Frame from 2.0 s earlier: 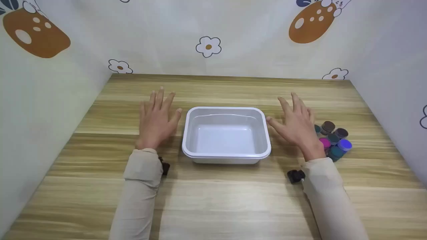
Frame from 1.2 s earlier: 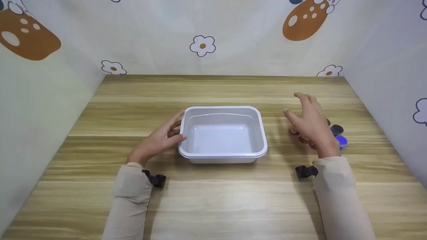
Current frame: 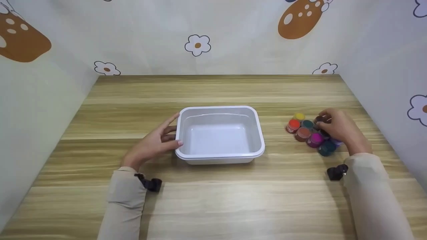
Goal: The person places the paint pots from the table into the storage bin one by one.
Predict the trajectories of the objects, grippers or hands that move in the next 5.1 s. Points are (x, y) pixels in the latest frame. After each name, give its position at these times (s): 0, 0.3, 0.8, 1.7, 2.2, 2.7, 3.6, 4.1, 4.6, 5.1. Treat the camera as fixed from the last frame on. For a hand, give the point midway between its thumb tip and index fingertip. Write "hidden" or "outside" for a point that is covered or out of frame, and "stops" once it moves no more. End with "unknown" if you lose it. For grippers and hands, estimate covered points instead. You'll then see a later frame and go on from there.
dark brown paint pot: (320, 122) (323, 119) (301, 100) (206, 110) (192, 123) (193, 129) stops
left hand: (178, 130) (178, 130) (178, 130) (178, 130) (178, 130) (177, 130) (178, 135) (175, 141) (175, 129) (176, 130)
right hand: (315, 122) (316, 119) (295, 100) (204, 116) (193, 126) (187, 129) (191, 131) (192, 129) (203, 115) (266, 102)

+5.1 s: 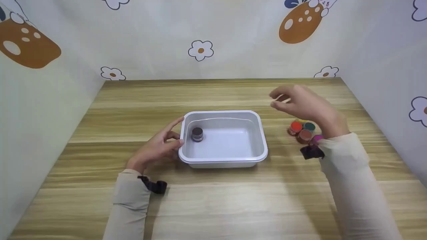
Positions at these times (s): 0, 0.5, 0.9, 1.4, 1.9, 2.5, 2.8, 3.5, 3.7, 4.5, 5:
black paint pot: (335, 130) (335, 130) (335, 128) (333, 124) (273, 101) (217, 120) (213, 127) (211, 136) stops
right hand: (268, 104) (327, 121) (329, 130) (328, 124) (269, 103) (214, 122) (210, 129) (208, 134) (209, 136) (237, 105) (303, 116)

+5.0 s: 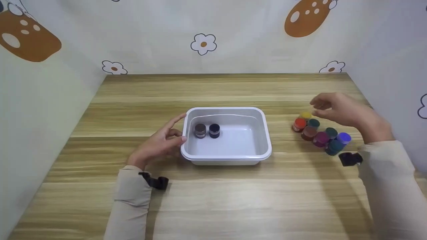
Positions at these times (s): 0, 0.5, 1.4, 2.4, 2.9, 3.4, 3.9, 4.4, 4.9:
blue paint pot: (344, 139) (344, 139) (340, 125) (240, 119) (229, 128) stops
right hand: (308, 112) (338, 136) (334, 126) (235, 122) (226, 131) (227, 132) (232, 123) (305, 114) (327, 133)

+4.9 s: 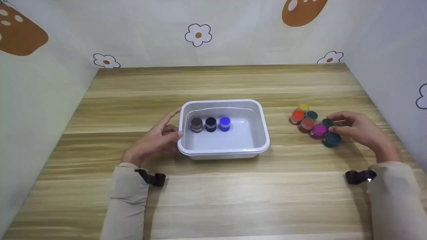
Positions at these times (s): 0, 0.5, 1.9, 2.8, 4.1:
dark green paint pot: (327, 124) (328, 122) (239, 116) (236, 122) (237, 121)
right hand: (325, 125) (325, 123) (236, 117) (234, 123) (325, 121)

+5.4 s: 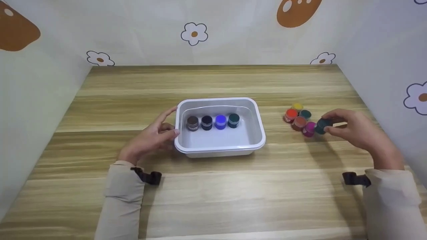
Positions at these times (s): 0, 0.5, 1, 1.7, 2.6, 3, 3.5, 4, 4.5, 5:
teal paint pot: (324, 126) (285, 114) (227, 120) (196, 132) stops
right hand: (320, 127) (282, 115) (223, 122) (191, 134) (189, 136) (194, 131) (229, 120) (286, 118) (305, 123) (308, 130)

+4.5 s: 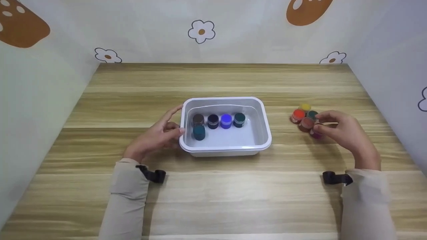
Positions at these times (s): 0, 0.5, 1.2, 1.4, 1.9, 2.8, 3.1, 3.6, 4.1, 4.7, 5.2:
magenta paint pot: (317, 132) (318, 131) (318, 130) (318, 130) (318, 127) (240, 118) (222, 126) (215, 130) stops
right hand: (313, 124) (316, 131) (317, 130) (317, 130) (316, 127) (239, 120) (221, 128) (212, 132) (212, 134) (210, 133) (226, 117)

